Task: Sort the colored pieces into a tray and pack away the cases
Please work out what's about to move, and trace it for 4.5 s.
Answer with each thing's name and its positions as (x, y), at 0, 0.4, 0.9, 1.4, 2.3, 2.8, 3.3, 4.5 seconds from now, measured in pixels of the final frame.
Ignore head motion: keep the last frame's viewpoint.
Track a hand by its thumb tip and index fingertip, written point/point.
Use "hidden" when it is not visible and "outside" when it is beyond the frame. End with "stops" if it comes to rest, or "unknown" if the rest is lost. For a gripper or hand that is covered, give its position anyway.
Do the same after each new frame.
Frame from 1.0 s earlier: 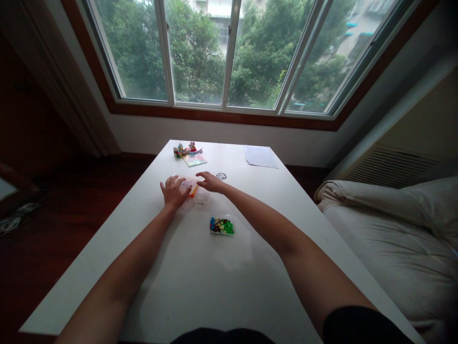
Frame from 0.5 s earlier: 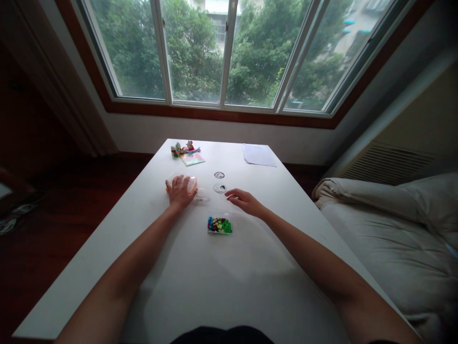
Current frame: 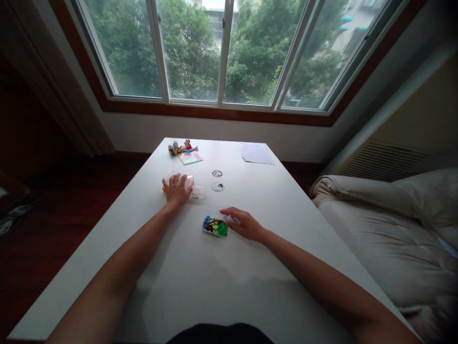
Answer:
clear plastic case with orange latches: (179, 186) (171, 185) (169, 184) (169, 183) (164, 183) (163, 183) (164, 181) (162, 177)
small clear tray of colored pieces: (215, 226) (214, 229) (214, 207) (200, 182) (187, 184) (186, 185) (186, 185) (183, 181)
left hand: (191, 187)/(188, 177) (182, 186)/(179, 177) (179, 187)/(177, 177) (181, 187)/(177, 177) (171, 180)/(171, 174) (165, 179)/(164, 173) (157, 179)/(150, 175) (158, 179)/(151, 170)
right hand: (228, 225)/(221, 213) (226, 217)/(214, 209) (217, 213)/(210, 206) (199, 187)/(195, 182) (180, 201)/(181, 188) (186, 190)/(187, 177) (192, 189)/(196, 178) (194, 198)/(193, 193)

